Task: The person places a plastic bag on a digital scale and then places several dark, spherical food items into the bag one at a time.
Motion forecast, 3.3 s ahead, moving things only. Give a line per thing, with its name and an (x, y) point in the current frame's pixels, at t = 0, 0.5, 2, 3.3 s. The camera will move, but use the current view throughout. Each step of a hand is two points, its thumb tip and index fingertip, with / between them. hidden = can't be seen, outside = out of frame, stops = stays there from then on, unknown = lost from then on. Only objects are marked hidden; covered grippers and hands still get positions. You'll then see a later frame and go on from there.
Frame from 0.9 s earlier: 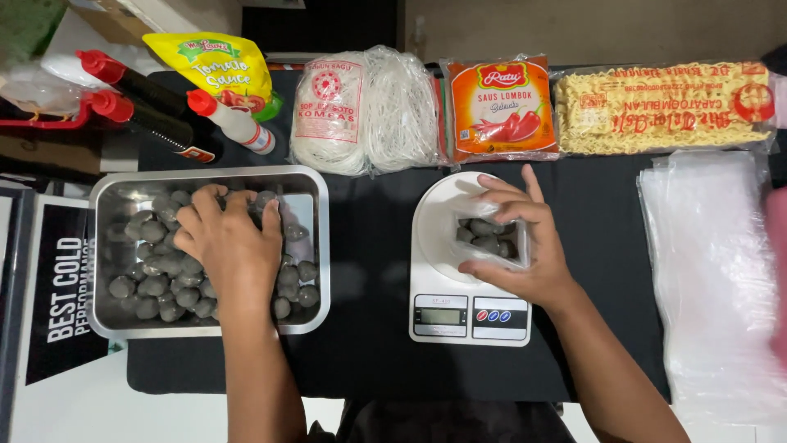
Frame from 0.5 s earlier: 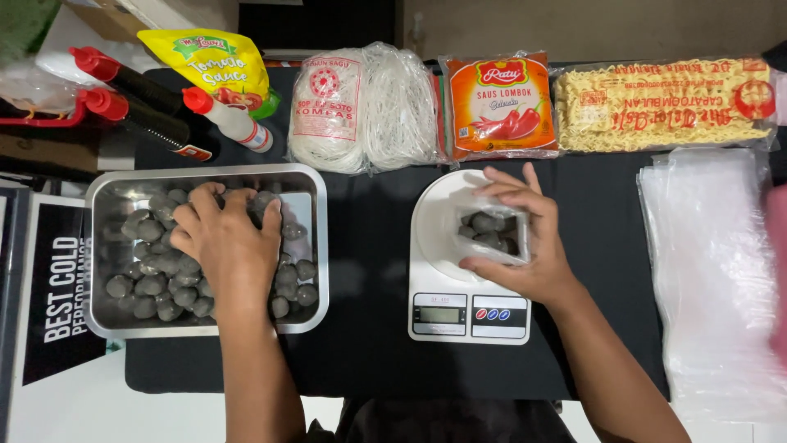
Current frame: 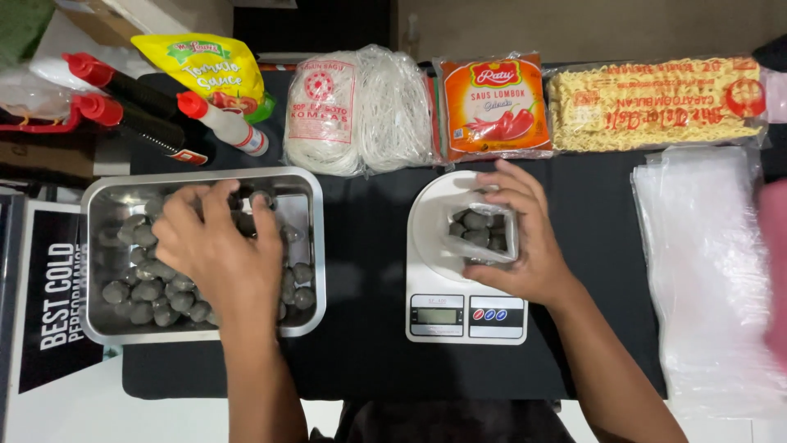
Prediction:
left hand: (257, 201)/(233, 189) (445, 239)/(441, 198) (487, 280)/(464, 256) (491, 275)/(476, 271)
right hand: (457, 277)/(487, 200) (520, 195)/(524, 192) (502, 206)/(504, 201) (518, 199)/(518, 192)

